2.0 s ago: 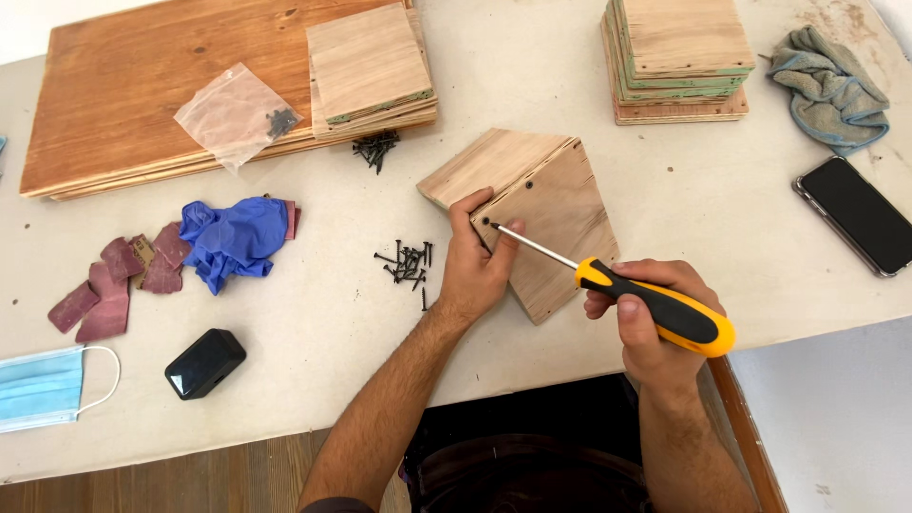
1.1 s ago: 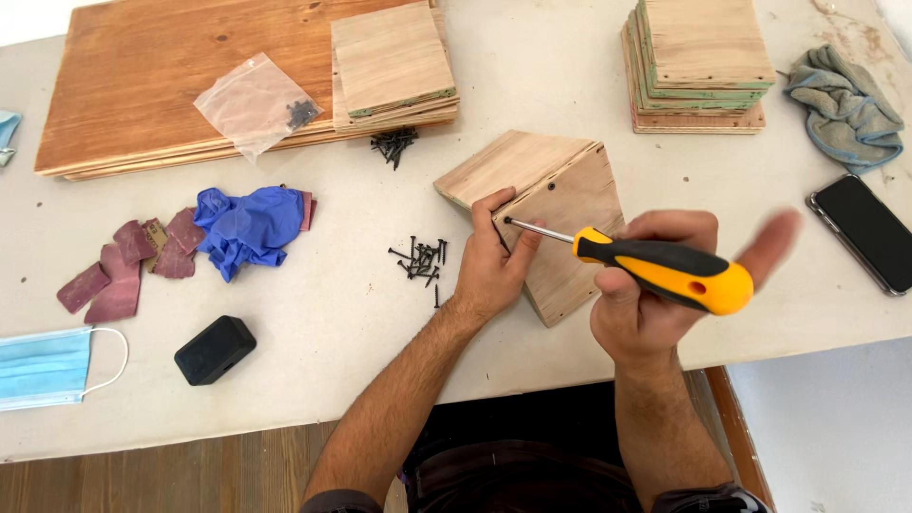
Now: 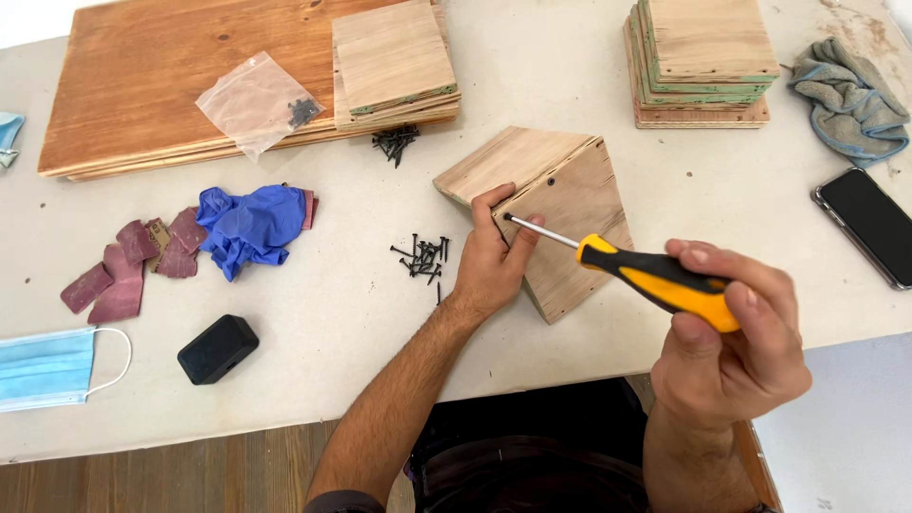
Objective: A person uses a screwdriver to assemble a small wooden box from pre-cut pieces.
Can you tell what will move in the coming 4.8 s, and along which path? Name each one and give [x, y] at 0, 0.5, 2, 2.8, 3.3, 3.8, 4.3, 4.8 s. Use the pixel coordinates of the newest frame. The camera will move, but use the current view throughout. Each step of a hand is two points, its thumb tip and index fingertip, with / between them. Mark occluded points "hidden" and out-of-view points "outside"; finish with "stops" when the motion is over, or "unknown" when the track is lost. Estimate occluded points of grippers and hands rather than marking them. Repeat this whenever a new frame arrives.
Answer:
right hand: [697, 314]/[739, 291] [685, 322]/[738, 285] [667, 346]/[719, 323] [661, 331]/[715, 305] [664, 320]/[732, 297] [649, 324]/[752, 304] [671, 320]/[760, 313] [663, 325]/[742, 297]

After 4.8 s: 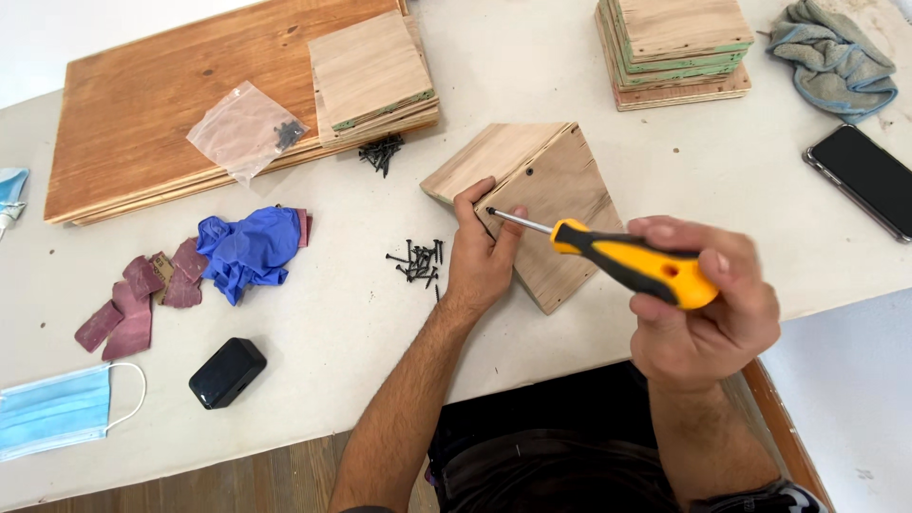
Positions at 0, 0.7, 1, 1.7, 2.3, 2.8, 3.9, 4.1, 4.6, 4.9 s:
yellow and black screwdriver: [604, 251] [604, 256] [603, 256] [606, 257] [604, 255] [608, 256] [608, 269] [609, 273] [666, 207] [663, 203]
right hand: [643, 298]/[713, 259] [660, 318]/[679, 276] [654, 305]/[689, 241] [638, 292]/[686, 244] [646, 301]/[712, 249] [657, 299]/[703, 265] [675, 331]/[704, 273] [652, 321]/[709, 274] [735, 228]/[790, 190] [718, 227]/[774, 181]

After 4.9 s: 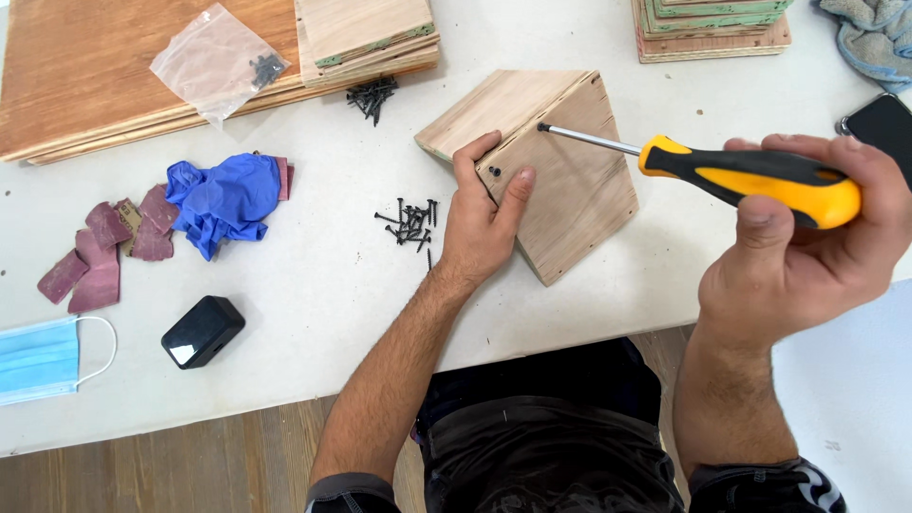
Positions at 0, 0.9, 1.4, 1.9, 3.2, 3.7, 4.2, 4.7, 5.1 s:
yellow and black screwdriver: [701, 168] [695, 160] [704, 147] [704, 143] [713, 140] [714, 139] [712, 140] [708, 150] [708, 141]
right hand: [768, 200]/[846, 147] [724, 210]/[809, 141] [759, 194]/[844, 132] [799, 188]/[882, 84] [810, 196]/[871, 100] [806, 177]/outside [827, 189]/[890, 114] [791, 197]/[865, 134] [791, 171]/[874, 123]

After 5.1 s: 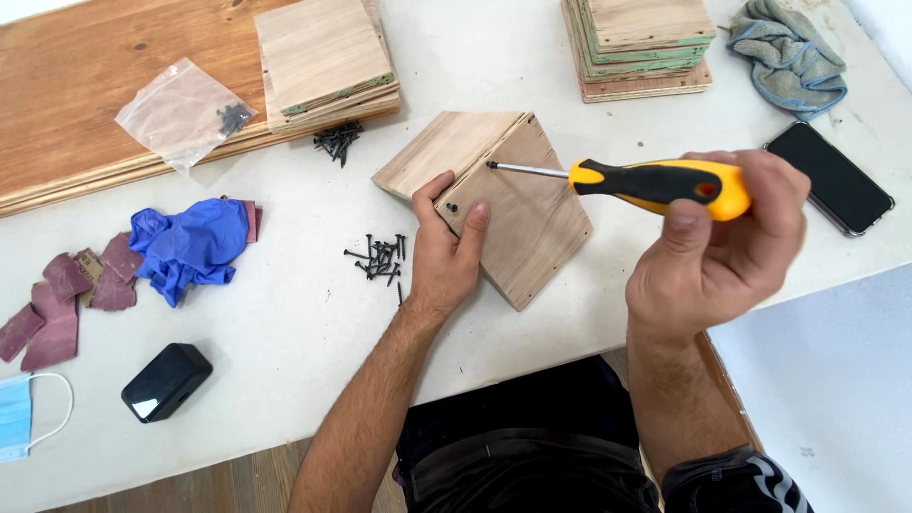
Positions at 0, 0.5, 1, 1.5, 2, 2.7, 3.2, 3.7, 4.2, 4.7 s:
yellow and black screwdriver: [624, 181] [626, 170] [629, 171] [628, 176] [632, 174] [694, 228] [529, 182] [523, 183] [527, 180] [510, 209]
left hand: [480, 207]/[450, 179] [480, 206]/[451, 179] [480, 207]/[451, 179] [481, 208]/[449, 180] [480, 207]/[451, 178] [482, 206]/[452, 178] [482, 206]/[453, 178] [483, 208]/[455, 179] [482, 208]/[453, 179] [478, 219]/[467, 199]
right hand: [691, 204]/[748, 163] [715, 213]/[762, 153] [711, 199]/[767, 146] [699, 215]/[763, 135] [723, 211]/[787, 137] [739, 211]/[802, 185] [496, 171]/[498, 157] [495, 168]/[494, 161] [495, 167]/[500, 160] [412, 221]/[406, 227]

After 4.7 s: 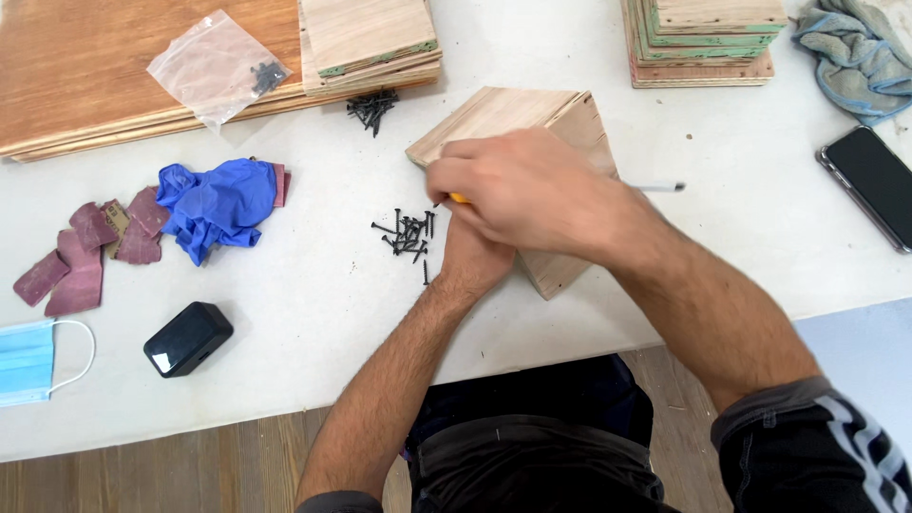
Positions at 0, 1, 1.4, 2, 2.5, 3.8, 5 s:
yellow and black screwdriver: [556, 192] [708, 172] [664, 182] [623, 254] [626, 264] [630, 258] [655, 241]
left hand: [512, 201]/[502, 179] [522, 189]/[492, 157] [520, 191]/[492, 158] [521, 189]/[494, 158] stops
right hand: [451, 196]/[444, 202] [852, 147]/[849, 103] [790, 170]/[805, 133] [649, 309]/[701, 284] [680, 333]/[782, 315] [713, 327]/[776, 295] [730, 297]/[866, 300]

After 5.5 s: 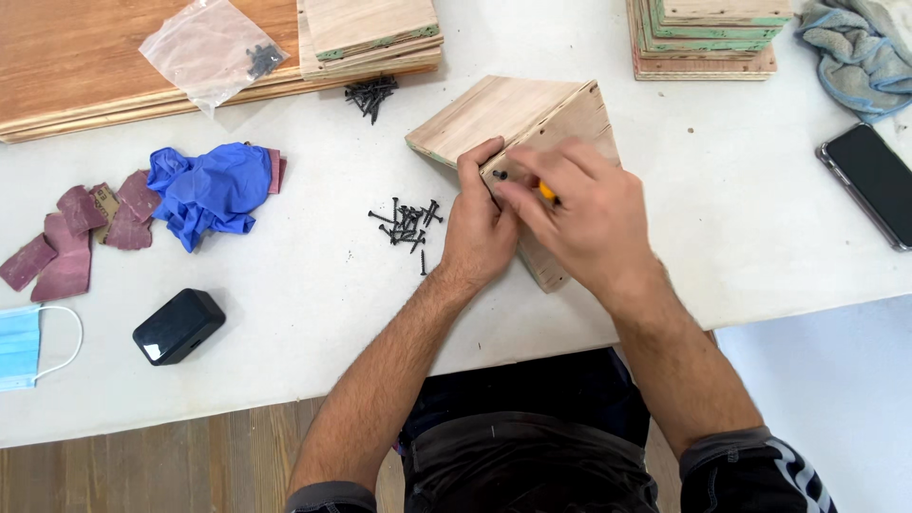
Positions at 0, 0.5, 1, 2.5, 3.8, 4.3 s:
yellow and black screwdriver: [556, 197] [575, 219] [537, 189] [667, 161] [666, 159] [691, 138]
square plywood panel with holes: [559, 185] [558, 186] [556, 186] [563, 191] [605, 222] [611, 194]
green-edged plywood panel: [486, 115] [485, 117] [483, 115] [489, 111] outside outside
left hand: [516, 187]/[497, 147] [526, 194]/[503, 146] [527, 190]/[503, 148] [514, 168]/[500, 152] outside/[340, 28] [518, 171]/[509, 181]
right hand: [501, 181]/[514, 157] [504, 181]/[499, 175] [503, 175]/[498, 155] [599, 161]/[608, 162] [619, 175]/[633, 187] [641, 151]/[660, 165]

